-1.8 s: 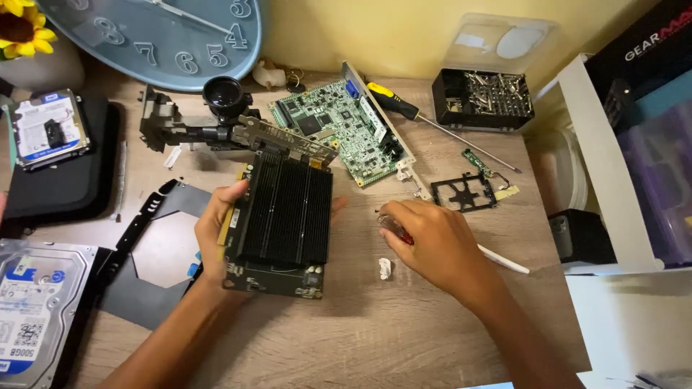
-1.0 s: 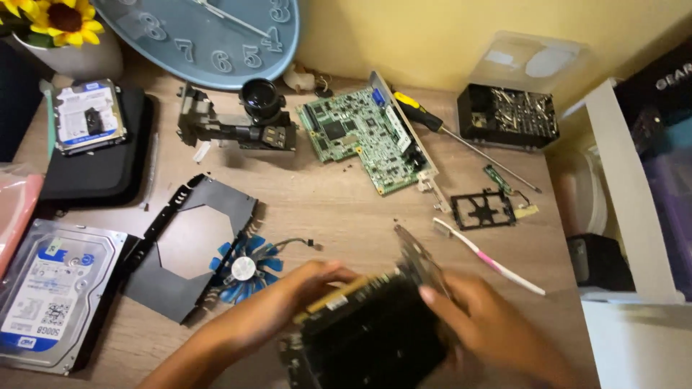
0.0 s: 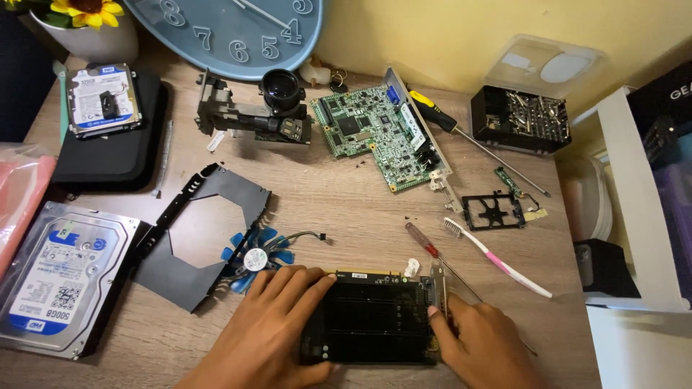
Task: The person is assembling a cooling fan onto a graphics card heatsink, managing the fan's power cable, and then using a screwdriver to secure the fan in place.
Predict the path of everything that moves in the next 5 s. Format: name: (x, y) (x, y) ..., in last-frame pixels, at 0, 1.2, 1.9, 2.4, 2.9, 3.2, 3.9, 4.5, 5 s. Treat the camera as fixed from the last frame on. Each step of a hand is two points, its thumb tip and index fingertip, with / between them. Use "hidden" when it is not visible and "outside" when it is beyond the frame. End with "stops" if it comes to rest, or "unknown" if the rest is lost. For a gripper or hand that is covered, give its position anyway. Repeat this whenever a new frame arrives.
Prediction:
crumpled white tissue wad: (412, 267) (430, 200) (386, 205) stops
black fan mounting bracket: (494, 212) (494, 212) (494, 212) (494, 212) (494, 212) (506, 202) (515, 196) (480, 314) (414, 385)
left hand: (335, 363)/(337, 277) (336, 363)/(343, 274) (351, 365)/(346, 269) (424, 386)/(414, 367) (394, 246)/(391, 226) (358, 202)/(353, 197) (333, 167)/(324, 178) (447, 377)/(438, 234) outside/(398, 264)
right hand: (431, 312)/(445, 331) (434, 202)/(430, 200) (424, 207)/(413, 199) (469, 196)/(468, 202) (542, 186)/(529, 182) (506, 218)/(493, 175) (508, 214)/(510, 191) (492, 302)/(416, 273) (429, 332)/(380, 294)

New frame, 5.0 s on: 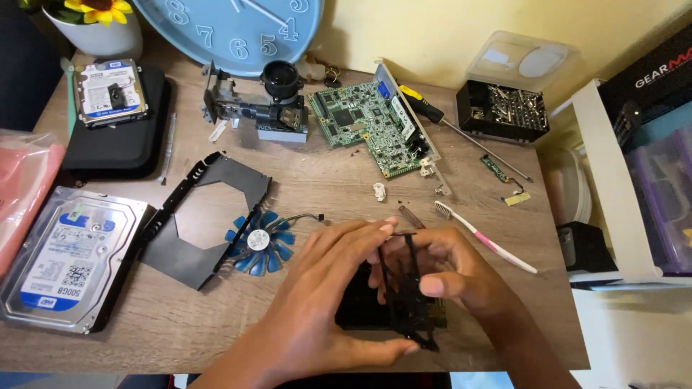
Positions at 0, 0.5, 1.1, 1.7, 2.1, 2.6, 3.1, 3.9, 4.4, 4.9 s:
black fan mounting bracket: (407, 290) (378, 282) (372, 280) (378, 270) (378, 270) (371, 251) (370, 256) (369, 263) (369, 270) (368, 273)
left hand: (415, 349)/(391, 227) (387, 353)/(373, 246) (375, 335)/(372, 241) (378, 333)/(375, 240) (376, 332)/(374, 239) (374, 304)/(365, 223) (374, 306)/(363, 226) (374, 307)/(364, 225) (341, 277)/(329, 207) (273, 267)/(267, 211)
right hand: (421, 285)/(375, 264) (353, 288)/(399, 274) (392, 351)/(395, 243) (391, 343)/(400, 238) (387, 333)/(393, 241) (384, 313)/(390, 223) (387, 314)/(391, 223) (384, 317)/(391, 226) (387, 323)/(392, 221) (397, 322)/(401, 219)

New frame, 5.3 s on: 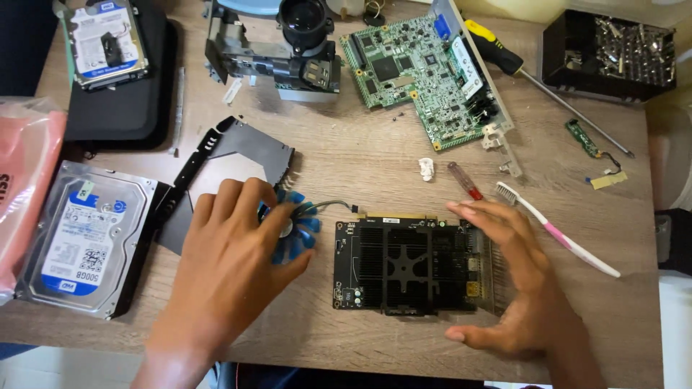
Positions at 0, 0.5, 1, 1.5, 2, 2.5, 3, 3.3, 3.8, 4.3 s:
blue cooling fan with cable: (283, 227) (298, 244) (301, 293) (295, 291) (322, 295) (421, 300) (476, 253) (438, 284) (431, 317) (416, 297)
left hand: (307, 250)/(289, 208) (327, 282)/(312, 228) (313, 273)/(312, 246) (300, 334)/(311, 241) (340, 337)/(339, 238) (444, 375)/(445, 251) (407, 308)/(398, 230) (412, 285)/(422, 255) (410, 295)/(427, 273) (405, 266)/(418, 249)
right hand: (444, 334)/(459, 216) (443, 329)/(462, 215) (445, 321)/(466, 218) (445, 313)/(464, 217) (442, 322)/(472, 229) (448, 297)/(443, 276) (507, 264)/(504, 251) (461, 295)/(468, 281) (475, 282)/(461, 255) (455, 296)/(456, 284)

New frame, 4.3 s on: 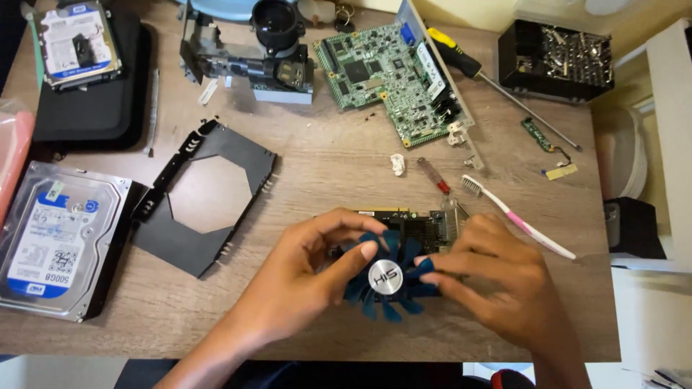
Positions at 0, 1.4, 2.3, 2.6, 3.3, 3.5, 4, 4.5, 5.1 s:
blue cooling fan with cable: (385, 277) (387, 265) (386, 262) (386, 262) (386, 259) (387, 262) (393, 272) (397, 283) (399, 273)
left hand: (373, 249)/(387, 234) (389, 310)/(371, 229) (390, 298)/(371, 230) (393, 302)/(370, 231) (389, 311)/(377, 213) (394, 309)/(380, 218) (406, 312)/(375, 228) (383, 300)/(353, 216) (363, 274)/(384, 238)
right hand: (422, 276)/(422, 264) (435, 262)/(437, 236) (430, 246)/(432, 220) (428, 247)/(433, 219) (429, 244)/(433, 216) (435, 253)/(430, 219) (433, 285)/(433, 269) (429, 281)/(426, 273) (436, 266)/(454, 256)

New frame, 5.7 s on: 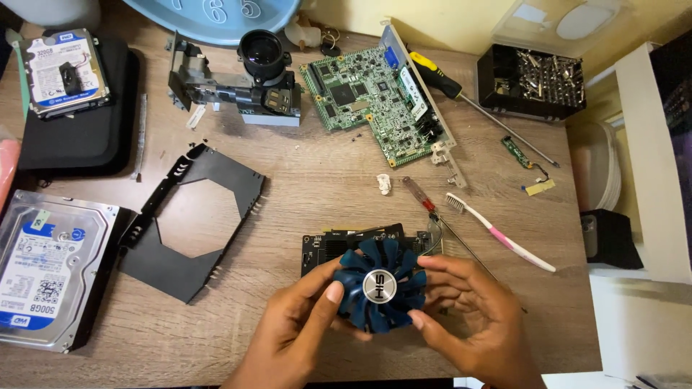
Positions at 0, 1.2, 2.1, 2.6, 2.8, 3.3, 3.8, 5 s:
black fan mounting bracket: (376, 272) (387, 287) (394, 303) (393, 303) (390, 296) (387, 291) stops
blue cooling fan with cable: (379, 286) (395, 299) (404, 305) (403, 304) (409, 294) (455, 280) (473, 266) (465, 280)
left hand: (342, 285)/(364, 253) (356, 316)/(369, 264) (365, 331)/(377, 277) (364, 337)/(375, 277) (363, 328)/(376, 271) (357, 319)/(362, 265) (355, 314)/(362, 261) (357, 311)/(365, 260)
right hand: (409, 319)/(418, 262) (426, 313)/(428, 266) (434, 330)/(442, 289) (427, 338)/(444, 296) (434, 331)/(450, 291) (478, 316)/(483, 267) (491, 308)/(492, 260) (480, 308)/(504, 271)

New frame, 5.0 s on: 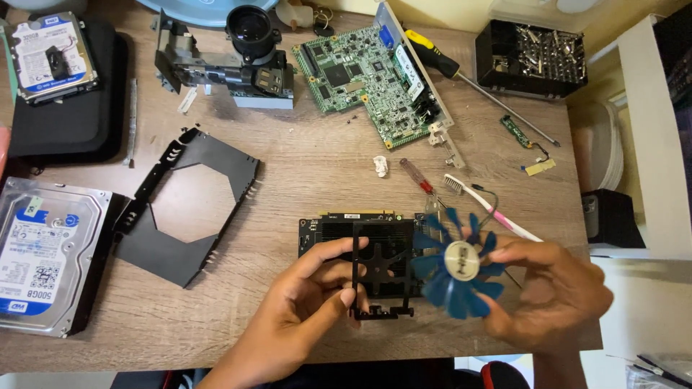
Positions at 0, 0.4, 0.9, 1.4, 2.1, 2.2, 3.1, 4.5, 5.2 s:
black fan mounting bracket: (381, 270) (380, 268) (379, 266) (377, 269) (379, 270) (381, 272) (366, 275) stops
blue cooling fan with cable: (462, 261) (482, 251) (472, 271) (435, 288) (394, 291) (393, 292) (427, 273) (466, 240) (403, 260)
left hand: (352, 293)/(359, 242) (351, 293)/(356, 245) (350, 290)/(357, 242) (352, 292)/(359, 241) (353, 292)/(362, 246) (354, 292)/(364, 247) (330, 288)/(365, 254) (356, 308)/(369, 249) (354, 300)/(361, 244)
right hand: (476, 289)/(501, 251) (494, 281)/(519, 245) (498, 298)/(514, 257) (453, 321)/(469, 275) (414, 310)/(422, 277) (414, 311)/(424, 280) (449, 294)/(453, 261) (490, 269)/(484, 232) (415, 285)/(442, 261)

